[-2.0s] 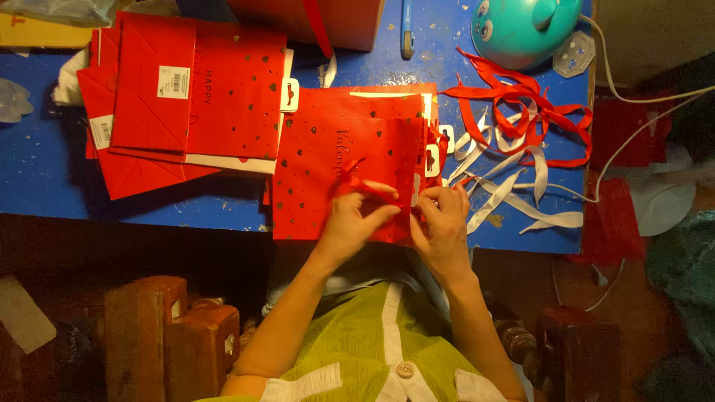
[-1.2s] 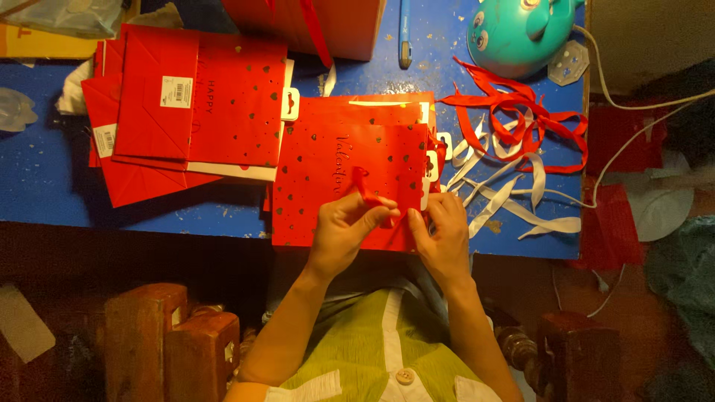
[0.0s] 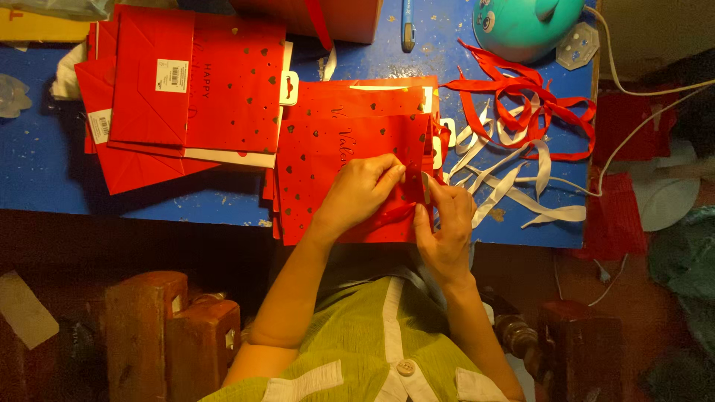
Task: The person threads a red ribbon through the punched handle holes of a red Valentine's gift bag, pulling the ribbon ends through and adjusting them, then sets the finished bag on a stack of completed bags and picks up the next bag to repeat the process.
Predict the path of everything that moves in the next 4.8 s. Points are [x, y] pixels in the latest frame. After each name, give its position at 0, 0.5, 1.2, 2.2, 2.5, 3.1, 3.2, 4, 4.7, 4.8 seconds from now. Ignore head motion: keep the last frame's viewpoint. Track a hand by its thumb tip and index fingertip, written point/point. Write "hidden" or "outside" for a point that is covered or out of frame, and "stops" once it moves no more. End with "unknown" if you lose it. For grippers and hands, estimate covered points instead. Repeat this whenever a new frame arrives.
red ribbon: [389, 212] [386, 215] [379, 218] [378, 171] [392, 174] [411, 181] [410, 182] [405, 180] [420, 180] [422, 184]
left hand: [401, 168]/[399, 175] [401, 166]/[392, 168] [398, 150]/[395, 168] [369, 155]/[380, 156] [376, 160]/[389, 168] [404, 170]/[412, 169] [408, 171]/[408, 165] [410, 181]/[404, 155] [432, 199]/[409, 158] [443, 211]/[413, 157]
right hand: [418, 208]/[427, 178] [419, 210]/[419, 181] [420, 173]/[418, 163] [431, 175]/[431, 163] [448, 166]/[450, 162] [442, 174]/[447, 165] [435, 175]/[439, 165] [430, 171]/[432, 164] [452, 165]/[458, 166] [464, 164]/[466, 167]

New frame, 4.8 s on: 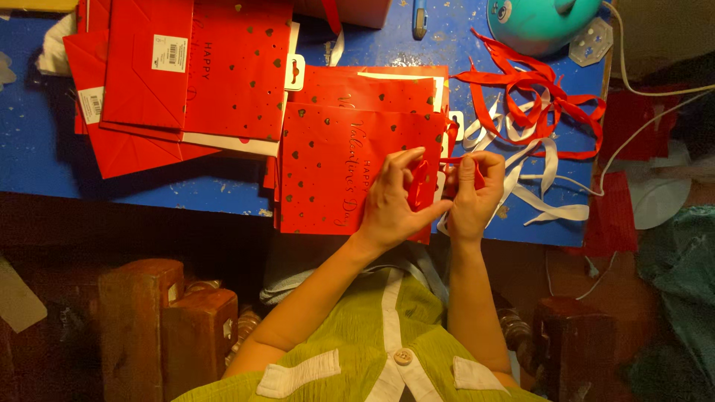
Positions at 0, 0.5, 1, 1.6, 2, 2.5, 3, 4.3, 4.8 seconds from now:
red Valentine's gift bag with hearts: [357, 172] [362, 165] [349, 183] [355, 175] [356, 182] [366, 172] [367, 171] [375, 157] [369, 161]
red ribbon: [425, 176] [475, 183] [422, 172] [417, 158] [421, 172] [421, 179] [433, 173] [431, 149] [417, 147]
left hand: [444, 204]/[417, 149] [431, 196]/[416, 162] [414, 184]/[400, 188] [404, 185]/[388, 189] [402, 184]/[388, 190] [384, 183]/[370, 187] [383, 175]/[372, 181] [388, 148]/[380, 148] [365, 158]/[354, 162]
right hand: [467, 158]/[469, 161] [522, 165]/[514, 156] [444, 176]/[425, 145] [425, 201]/[418, 173] [478, 188]/[445, 139] [485, 200]/[446, 165] [484, 169]/[460, 151] [450, 149]/[446, 135] [435, 164]/[423, 151]

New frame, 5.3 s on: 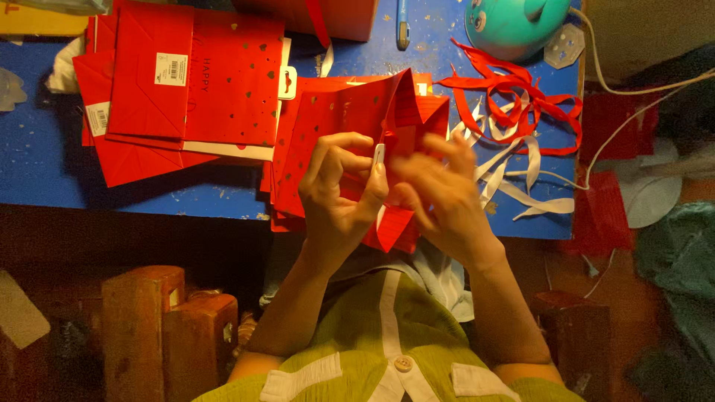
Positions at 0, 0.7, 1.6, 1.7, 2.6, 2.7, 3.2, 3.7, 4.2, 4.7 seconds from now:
red Valentine's gift bag with hearts: [357, 159] [344, 150] [385, 92] [385, 92] hidden hidden hidden hidden hidden hidden
red Valentine's gift bag with hearts: [197, 75] [197, 75] [319, 138] [342, 143] stops
red ribbon: hidden hidden hidden hidden [459, 95] [446, 119] [444, 127] [385, 177] [380, 166] [376, 162]
left hand: [377, 163]/[368, 166] [398, 156]/[380, 125] [358, 161]/[361, 145] [381, 163]/[376, 156] [385, 177]/[387, 163] [385, 177]/[390, 164] [386, 180]/[394, 163] [369, 163]/[370, 160] [388, 173]/[386, 169] [389, 176]/[385, 176]
right hand: [407, 184]/[405, 161] [391, 176]/[392, 144] [387, 179]/[388, 157] [404, 173]/[403, 162] [423, 145]/[426, 142] [404, 173]/[407, 169] [404, 181]/[407, 177] [407, 183]/[408, 170] [407, 186]/[406, 176] [409, 186]/[411, 179]

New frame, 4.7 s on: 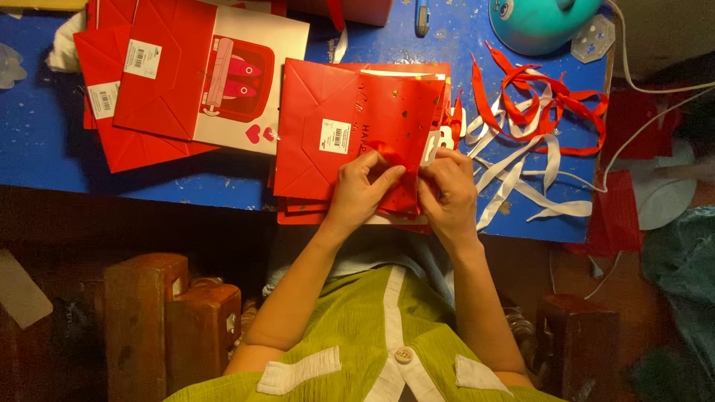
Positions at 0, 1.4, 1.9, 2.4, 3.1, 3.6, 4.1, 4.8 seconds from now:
red Valentine's gift bag with hearts: [357, 138] [361, 137] [365, 130] [362, 134] [359, 134] [355, 138] [348, 161] [349, 165]
red ribbon: [385, 154] [388, 170] [379, 155] [367, 170] [394, 174] [391, 183] [376, 197] [376, 196]
left hand: [398, 169]/[394, 168] [381, 160]/[388, 164] [354, 164]/[363, 156] [339, 136]/[342, 113] [403, 135]/[405, 127] [406, 141]/[408, 134] [404, 151]/[398, 150] [391, 146]/[390, 142]
right hand: [419, 180]/[421, 173] [420, 184]/[425, 166] [423, 183]/[428, 164] [422, 183]/[436, 151] [420, 181]/[434, 149] [417, 186]/[422, 157] [420, 159]/[429, 140] [428, 164]/[431, 147]

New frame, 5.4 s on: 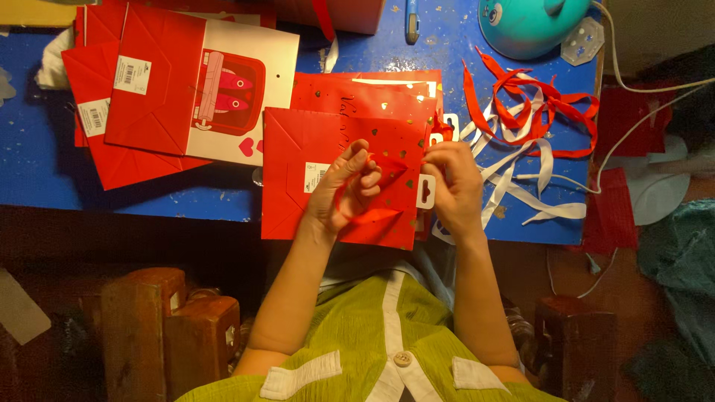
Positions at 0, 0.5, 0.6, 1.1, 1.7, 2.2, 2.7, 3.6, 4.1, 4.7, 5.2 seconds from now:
red Valentine's gift bag with hearts: [343, 179] [343, 179] [343, 179] [342, 179] [342, 178] [341, 177] [342, 176] [343, 177] [345, 173] [346, 172] [331, 161]
red ribbon: [371, 190] [358, 183] [358, 183] [377, 172] [391, 174] [398, 170] [404, 169] [503, 143] [426, 152] [401, 130] [392, 153]
left hand: [361, 154]/[366, 145] [344, 146]/[350, 141] [343, 146]/[350, 141] [326, 145]/[341, 129] [385, 168]/[389, 158] [382, 166]/[389, 168] [380, 164]/[389, 168] [415, 194]/[404, 161] [418, 206]/[401, 155] [386, 189]/[368, 139] [371, 184]/[348, 132]
right hand: [426, 169]/[428, 161] [422, 174]/[425, 161] [421, 172]/[424, 160] [428, 160]/[429, 157] [430, 161]/[431, 155] [438, 153]/[440, 151] [449, 156]/[450, 151] [587, 154]/[581, 135] [497, 174]/[455, 142] [408, 189]/[412, 147] [422, 200]/[410, 178]

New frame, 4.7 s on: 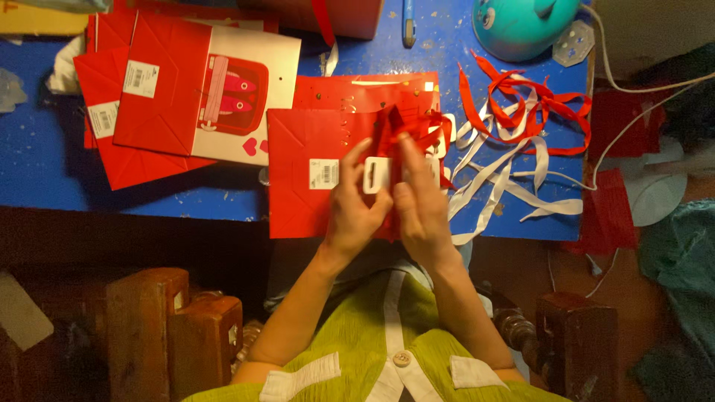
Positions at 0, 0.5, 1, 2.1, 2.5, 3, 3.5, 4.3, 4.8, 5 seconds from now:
red Valentine's gift bag with hearts: [346, 173] [332, 160] [347, 165] [349, 186] [367, 161] [358, 158] [355, 158] [352, 157] [351, 165] [348, 166]
red ribbon: [400, 132] [391, 153] [400, 164] [435, 167] [437, 174] [440, 182] hidden hidden hidden hidden
red ribbon: [469, 108] [469, 108] [469, 108] [469, 108] [469, 108] [464, 94] [456, 105] [492, 151] [471, 171] [469, 175]
left hand: [386, 190]/[368, 141] [372, 183]/[348, 131] [381, 190]/[367, 136] [435, 339]/[443, 334] [437, 204]/[435, 180] [433, 190]/[413, 146] [407, 184]/[395, 184] [400, 186]/[402, 178] [392, 190]/[389, 168] [387, 198]/[388, 187]
right hand: [407, 188]/[410, 148] [421, 198]/[410, 177] [444, 225]/[421, 188] [443, 192]/[450, 191] [458, 161]/[483, 135] [468, 83]/[472, 77] [447, 99]/[449, 93] [415, 185]/[419, 182] [402, 197]/[404, 189] [401, 199]/[403, 192]

